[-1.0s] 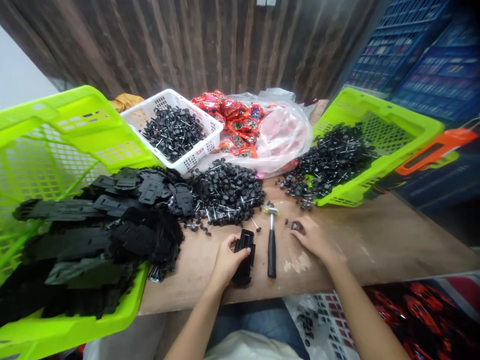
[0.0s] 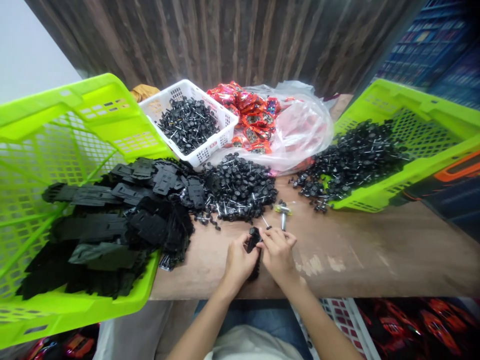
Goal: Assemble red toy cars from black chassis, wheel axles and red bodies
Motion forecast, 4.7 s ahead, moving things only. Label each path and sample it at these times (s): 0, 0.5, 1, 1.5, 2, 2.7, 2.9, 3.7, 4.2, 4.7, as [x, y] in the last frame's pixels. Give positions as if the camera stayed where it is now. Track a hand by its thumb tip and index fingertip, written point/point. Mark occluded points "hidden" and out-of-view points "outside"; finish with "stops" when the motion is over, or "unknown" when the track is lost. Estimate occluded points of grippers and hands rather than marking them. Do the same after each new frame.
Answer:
black car chassis: [253, 254] [238, 244] [238, 233] [235, 238] [239, 232] [243, 240] [252, 244] hidden hidden hidden
red toy car body: hidden hidden hidden hidden [271, 149] [284, 244] [285, 246] [263, 254] [240, 247] [249, 248]
wheel axle with black gearbox: [254, 235] [233, 229] [224, 229] [221, 234] [226, 227] [233, 228] [245, 229] hidden hidden hidden
thin axle with black wheels: [265, 223] [266, 223] [250, 236] [245, 243] [251, 238] [249, 249] [256, 255] hidden hidden hidden
left hand: [258, 246]/[258, 244] [246, 237]/[239, 230] [237, 227]/[226, 221] [231, 224]/[221, 218] [235, 227]/[226, 220] [239, 235]/[231, 223] [248, 239]/[239, 225] [266, 257]/[258, 237] [242, 246]/[238, 235] [243, 245]/[243, 242]
right hand: [262, 241]/[255, 230] [266, 229]/[262, 222] [252, 246]/[250, 249] [258, 171]/[258, 171] [275, 158]/[273, 153] [285, 251]/[289, 234] [273, 252]/[282, 243] [265, 246]/[260, 236] [247, 252]/[239, 242] [253, 249]/[251, 244]

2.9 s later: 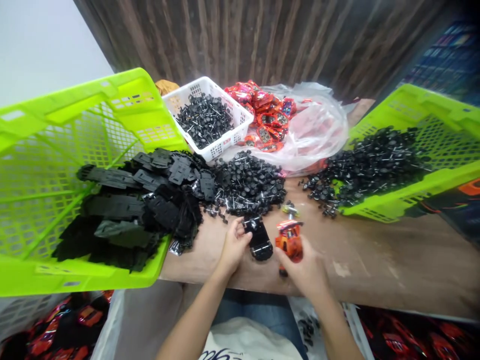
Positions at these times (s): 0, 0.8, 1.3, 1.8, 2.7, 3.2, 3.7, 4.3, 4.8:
small hammer with black handle: [289, 216] [289, 216] [289, 216] [289, 216] [289, 216] [290, 238] [305, 279] [287, 251] [287, 251]
red toy car body: [289, 244] [267, 248] [244, 240] [253, 242] [248, 244] [258, 257] [259, 254] [279, 244] [321, 242]
left hand: [255, 233]/[246, 219] [272, 250]/[265, 231] [248, 238]/[245, 228] [249, 238]/[249, 236] [247, 248]/[246, 242] [254, 236]/[251, 234] [250, 234]/[248, 230] [268, 246]/[280, 227] [239, 213]/[242, 197]
right hand: [278, 248]/[287, 240] [271, 240]/[267, 230] [253, 245]/[246, 235] [258, 243]/[257, 239] [258, 247]/[255, 250] [278, 230]/[277, 233] [307, 302]/[300, 307] [282, 247]/[281, 228] [315, 246]/[317, 235]

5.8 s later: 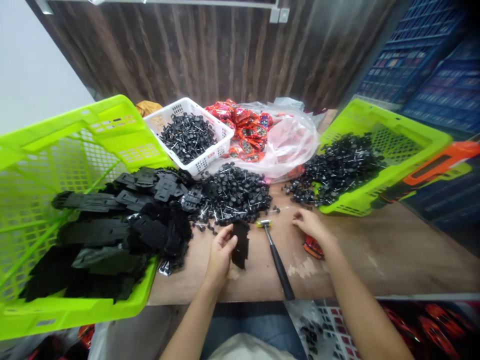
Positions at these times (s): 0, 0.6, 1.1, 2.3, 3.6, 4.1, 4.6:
black car chassis: [239, 244] [242, 248] [241, 249] [207, 257] [226, 233] [241, 250] hidden
red toy car body: hidden hidden hidden hidden hidden [267, 244] [255, 251]
wheel axle with black gearbox: hidden [293, 227] [287, 238] [198, 245] [217, 229] [234, 236] hidden
thin axle with black wheels: hidden hidden hidden hidden [237, 237] [245, 260] hidden
left hand: [238, 236]/[235, 227] [234, 259]/[243, 256] [249, 248]/[234, 240] [208, 249]/[201, 242] [221, 233]/[212, 222] [237, 241]/[231, 229] [246, 251]/[244, 235]
right hand: [296, 222]/[294, 218] [300, 230]/[292, 226] [283, 237]/[286, 235] [228, 224]/[226, 222] [252, 148]/[252, 148] [257, 251]/[265, 235] [249, 260]/[263, 239]

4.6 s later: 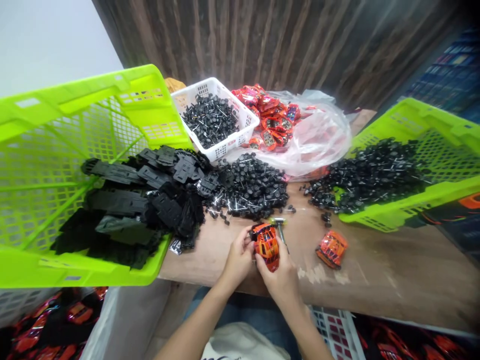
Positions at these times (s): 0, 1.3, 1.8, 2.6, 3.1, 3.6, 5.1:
small hammer with black handle: [283, 240] [283, 240] [283, 240] [283, 240] [295, 254] [293, 286] [289, 255]
black car chassis: hidden hidden hidden [259, 259] [260, 247] [258, 244] hidden
red toy car body: [267, 246] [254, 249] [257, 249] [257, 249] [258, 257] [256, 254] [372, 265]
left hand: [258, 244]/[258, 228] [255, 243]/[252, 232] [255, 247]/[252, 239] [261, 254]/[258, 250] [255, 241]/[253, 234] [252, 237]/[250, 225] [212, 180]/[206, 174]
right hand: [260, 254]/[275, 236] [258, 245]/[253, 242] [264, 254]/[263, 252] [265, 246]/[265, 249] [302, 267]/[301, 267] [304, 303]/[296, 315] [326, 215]/[328, 213]

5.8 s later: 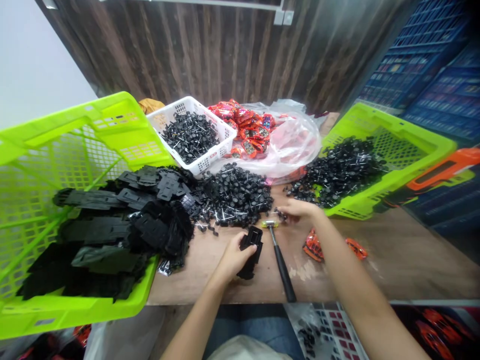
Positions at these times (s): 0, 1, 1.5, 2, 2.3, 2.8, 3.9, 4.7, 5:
black car chassis: [250, 252] [214, 244] [232, 252] [242, 262] [243, 262] [242, 259] [234, 236] [231, 226] [224, 228]
wheel axle with black gearbox: [282, 215] [234, 272] [259, 249] [245, 244] [244, 244] [242, 243] [221, 231] hidden hidden
left hand: [258, 247]/[253, 243] [220, 235]/[216, 232] [237, 245]/[234, 243] [248, 255]/[250, 250] [249, 255]/[252, 252] [246, 253]/[248, 245] [235, 227]/[227, 223] [229, 227]/[219, 219] unknown
right hand: [276, 210]/[286, 220] [239, 284]/[234, 282] [261, 246]/[258, 246] [249, 250]/[249, 239] [253, 246]/[250, 241] [250, 246]/[246, 236] [258, 226]/[266, 211] [237, 145]/[239, 144] [236, 142]/[239, 140]

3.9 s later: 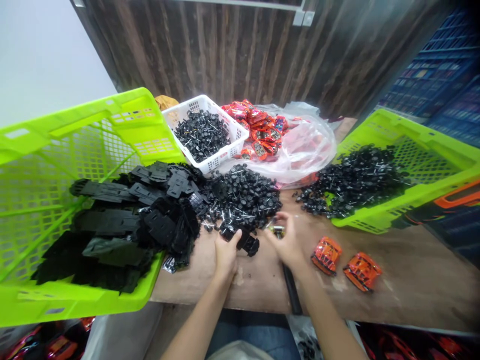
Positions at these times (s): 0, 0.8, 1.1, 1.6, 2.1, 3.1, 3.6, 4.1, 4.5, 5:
black car chassis: [240, 238] [237, 227] [231, 229] [218, 232] [230, 248] hidden hidden hidden hidden hidden
red toy car body: hidden hidden hidden [261, 258] [263, 256] [262, 255] [265, 271] [247, 256] [253, 258] [256, 263]
wheel axle with black gearbox: [227, 231] hidden hidden [209, 222] [221, 235] hidden hidden hidden hidden hidden
thin axle with black wheels: [273, 228] hidden hidden [226, 241] [235, 257] hidden hidden hidden hidden hidden
right hand: [265, 229]/[274, 214] [248, 144]/[250, 144] [247, 141]/[250, 140] [275, 266]/[254, 250] [260, 266]/[268, 257] [255, 263]/[269, 243] [267, 258]/[264, 247] [253, 258]/[248, 250] [258, 258]/[256, 253] [267, 250]/[259, 249]

